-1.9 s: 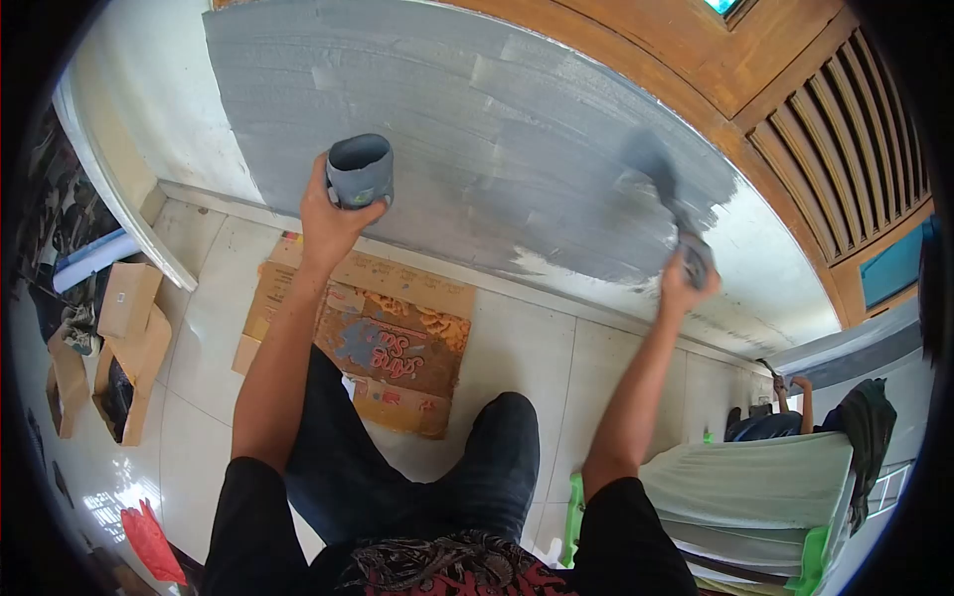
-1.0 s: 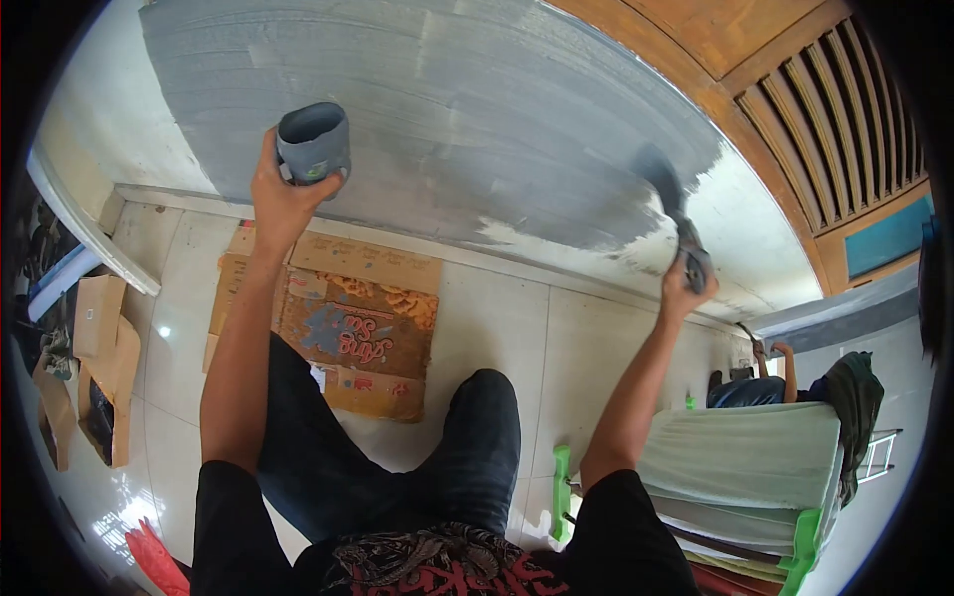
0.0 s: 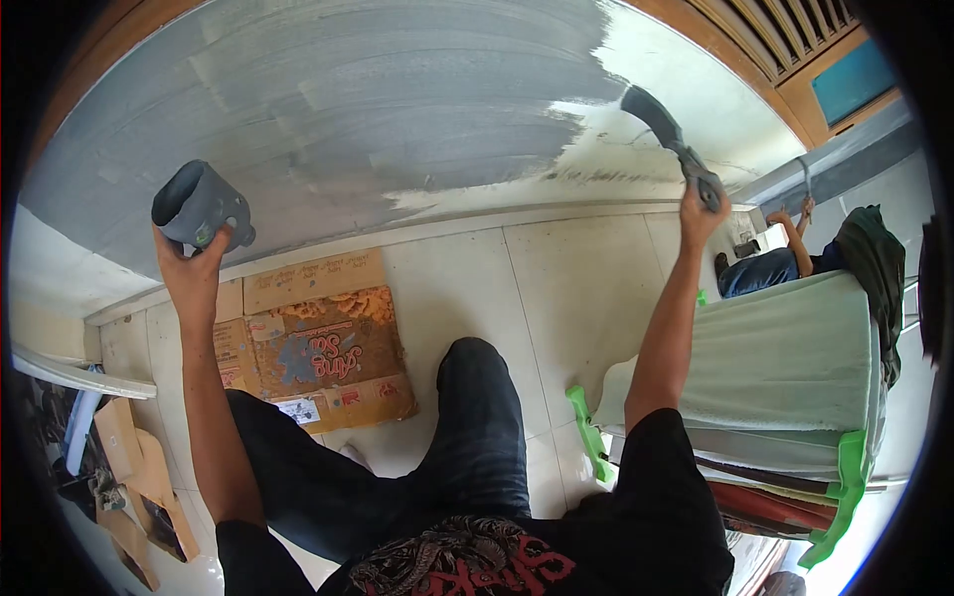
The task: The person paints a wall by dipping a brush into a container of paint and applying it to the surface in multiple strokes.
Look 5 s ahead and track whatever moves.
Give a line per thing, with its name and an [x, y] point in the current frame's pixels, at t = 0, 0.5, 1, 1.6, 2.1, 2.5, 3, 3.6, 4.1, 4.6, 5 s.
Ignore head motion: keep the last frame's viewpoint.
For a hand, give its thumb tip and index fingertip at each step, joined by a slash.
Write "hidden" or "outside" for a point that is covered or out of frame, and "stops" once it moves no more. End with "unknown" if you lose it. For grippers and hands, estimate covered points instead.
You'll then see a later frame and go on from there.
gray cut-bottle paint container: [200, 209] [212, 210] [212, 215] [227, 212] [219, 226] [216, 239] [228, 239] [249, 245] [242, 245] [261, 252] [257, 242]
gray paintbrush: [675, 145] [394, 227] [530, 224] [492, 217] [422, 242] [478, 245] [464, 231] [448, 227] [404, 240] [475, 232] [437, 228]
left hand: [223, 225]/[184, 194] [240, 225]/[201, 200] [234, 229]/[198, 211] [246, 224]/[212, 206] [229, 236]/[198, 225] [216, 251]/[190, 245] [228, 247]/[203, 240] [250, 246]/[226, 214] [234, 234]/[202, 210] [252, 237]/[223, 212] [253, 231]/[224, 204]
right hand: [692, 171]/[692, 172] [413, 248]/[408, 248] [537, 245]/[537, 244] [497, 241]/[495, 240] [442, 266]/[434, 263] [488, 267]/[483, 267] [473, 256]/[469, 254] [472, 252]/[462, 248] [435, 260]/[423, 258] [500, 253]/[486, 248] [467, 251]/[456, 247]

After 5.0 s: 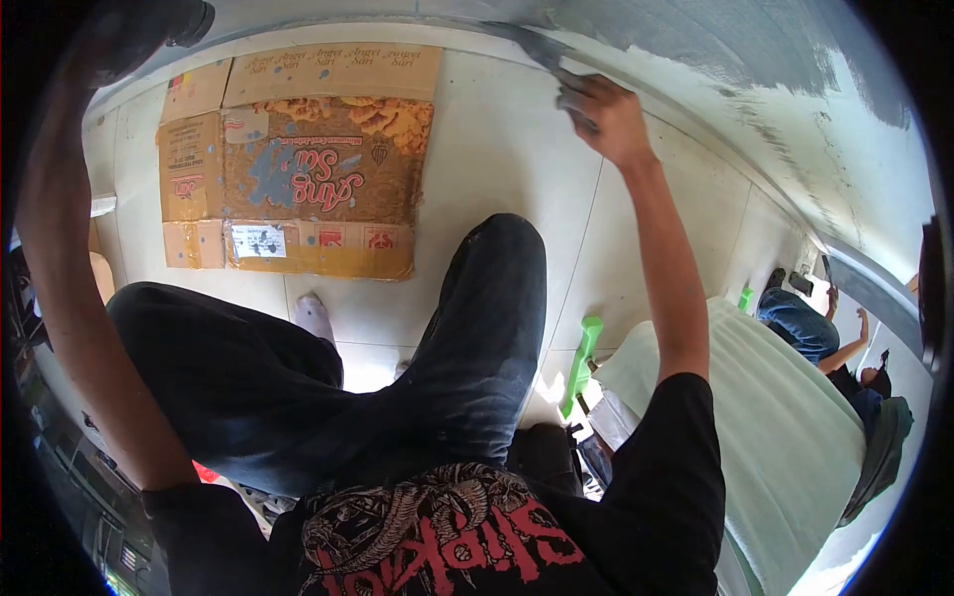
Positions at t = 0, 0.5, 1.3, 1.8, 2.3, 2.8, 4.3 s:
gray cut-bottle paint container: [142, 33] [144, 25] hidden hidden hidden [275, 38] [360, 168]
gray paintbrush: [549, 61] [706, 147] [610, 80] [506, 60] [564, 155] [794, 131] [354, 274]
right hand: [577, 115]/[566, 102] [703, 181]/[700, 169] [579, 89]/[579, 78] [472, 104]/[474, 98] [617, 229]/[598, 189] unknown

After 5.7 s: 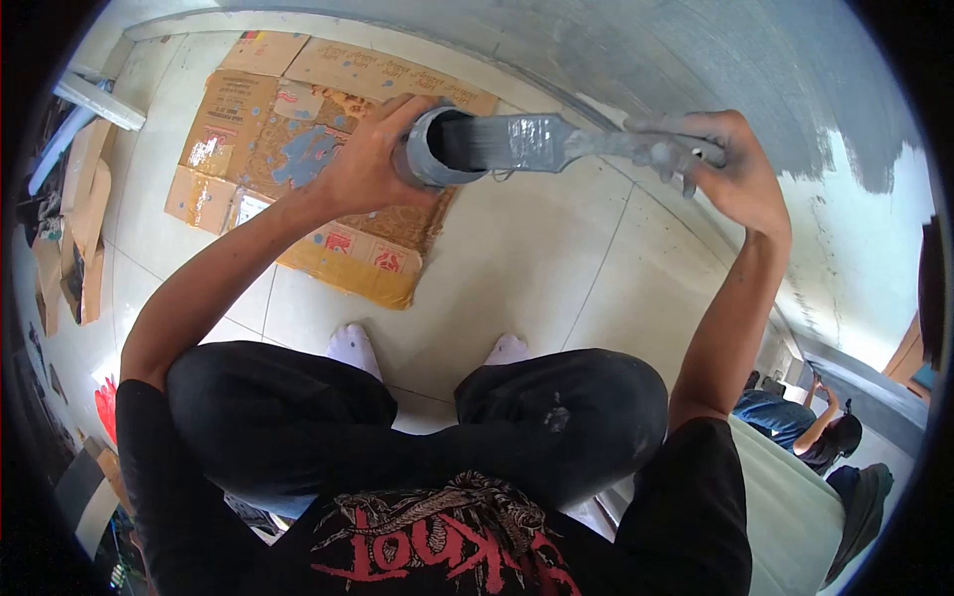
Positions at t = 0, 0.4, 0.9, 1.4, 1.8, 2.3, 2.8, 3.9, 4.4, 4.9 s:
gray cut-bottle paint container: [440, 148] [478, 179] [494, 175] [474, 138] [431, 154] [408, 156] [402, 175] [396, 177] [380, 175] [384, 179]
gray paintbrush: [566, 145] [581, 212] [605, 207] [668, 154] [701, 172] [735, 241] [560, 104] [497, 93] [674, 187] [523, 106]
left hand: [431, 194]/[446, 107] [464, 223]/[487, 141] [479, 219]/[503, 133] [466, 179]/[471, 98] [426, 191]/[428, 113] [407, 193]/[404, 119] [396, 210]/[398, 140] [389, 209]/[390, 139] [375, 209]/[374, 139] [378, 215]/[378, 142]
right hand: [659, 160]/[641, 144] [636, 257]/[637, 247] [657, 250]/[661, 241] [687, 200]/[691, 194] [707, 211]/[714, 207] [732, 281]/[736, 284] [579, 139]/[590, 134] [520, 131]/[535, 130] [675, 225]/[684, 232] [537, 147]/[553, 146]

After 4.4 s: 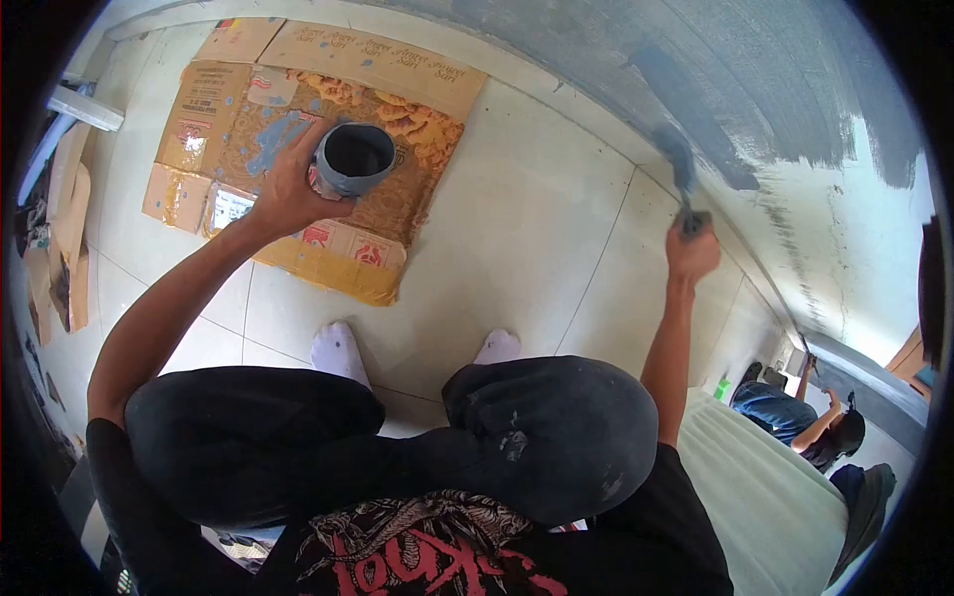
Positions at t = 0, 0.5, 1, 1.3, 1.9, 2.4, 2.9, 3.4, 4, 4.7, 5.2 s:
gray paintbrush: [681, 171] [514, 79] [610, 127] [503, 59] [730, 207] [634, 132] [728, 219] [692, 201] [737, 251] [709, 203] [712, 212]
left hand: [348, 199]/[343, 121] [351, 205]/[348, 123] [349, 200]/[346, 124] [360, 209]/[358, 123] [341, 205]/[336, 127] [360, 210]/[359, 132] [351, 205]/[351, 133] stops
right hand: [682, 212]/[692, 220] [531, 124]/[548, 124] [617, 169]/[633, 175] [523, 107]/[542, 107] [722, 240]/[732, 248] [640, 178]/[656, 176] [727, 247]/[734, 257] [699, 233]/[708, 240] [736, 278]/[741, 288] [712, 230]/[720, 238] [714, 243]/[720, 252]

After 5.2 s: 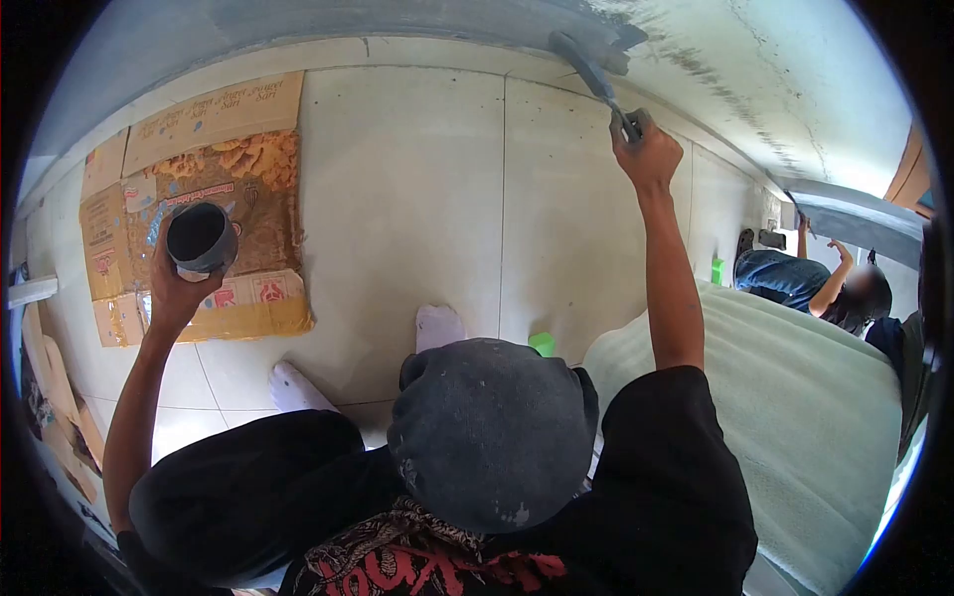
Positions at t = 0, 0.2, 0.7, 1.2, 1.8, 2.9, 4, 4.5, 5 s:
gray paintbrush: [599, 85] [615, 96] [646, 101] [689, 130] [538, 72] [689, 138] [539, 21] [656, 65] [626, 61]
right hand: [618, 118]/[631, 125] [633, 130]/[645, 136] [656, 132]/[670, 142] [679, 149]/[686, 154] [533, 105]/[542, 111] [678, 161]/[683, 165] [553, 70]/[572, 60] [641, 101]/[656, 95] [628, 123]/[637, 121]

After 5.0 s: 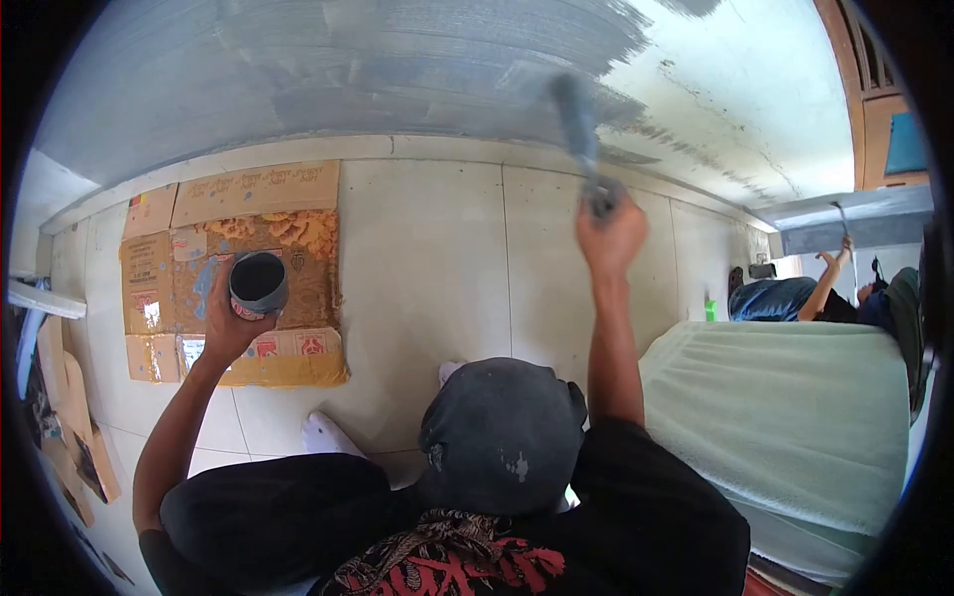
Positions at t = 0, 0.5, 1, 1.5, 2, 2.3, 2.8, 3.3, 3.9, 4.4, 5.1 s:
gray cut-bottle paint container: [256, 285] [253, 287] [240, 285] [260, 225] [348, 100] [378, 156] [383, 116] [376, 133] [295, 107] [285, 101] [292, 91]
gray paintbrush: [583, 145] [439, 81] [486, 110] [786, 89] [741, 53] [791, 22] [738, 44] [745, 46] [716, 64] [758, 64] [779, 53]
left hand: [270, 314]/[238, 256] [268, 317]/[239, 261] [256, 313]/[228, 260] [270, 258]/[250, 191] [352, 149]/[349, 61] [396, 202]/[378, 121] [402, 164]/[365, 73] [402, 196]/[356, 75] [346, 171]/[281, 45] [326, 168]/[262, 44] [328, 151]/[271, 43]
right hand: [589, 190]/[596, 187] [442, 129]/[453, 120] [509, 144]/[519, 132] [788, 134]/[778, 125] [749, 94]/[736, 95] [804, 63]/[789, 62] [739, 83]/[726, 83] [738, 99]/[728, 95] [706, 112]/[706, 108] [739, 114]/[731, 114] [763, 100]/[759, 94]

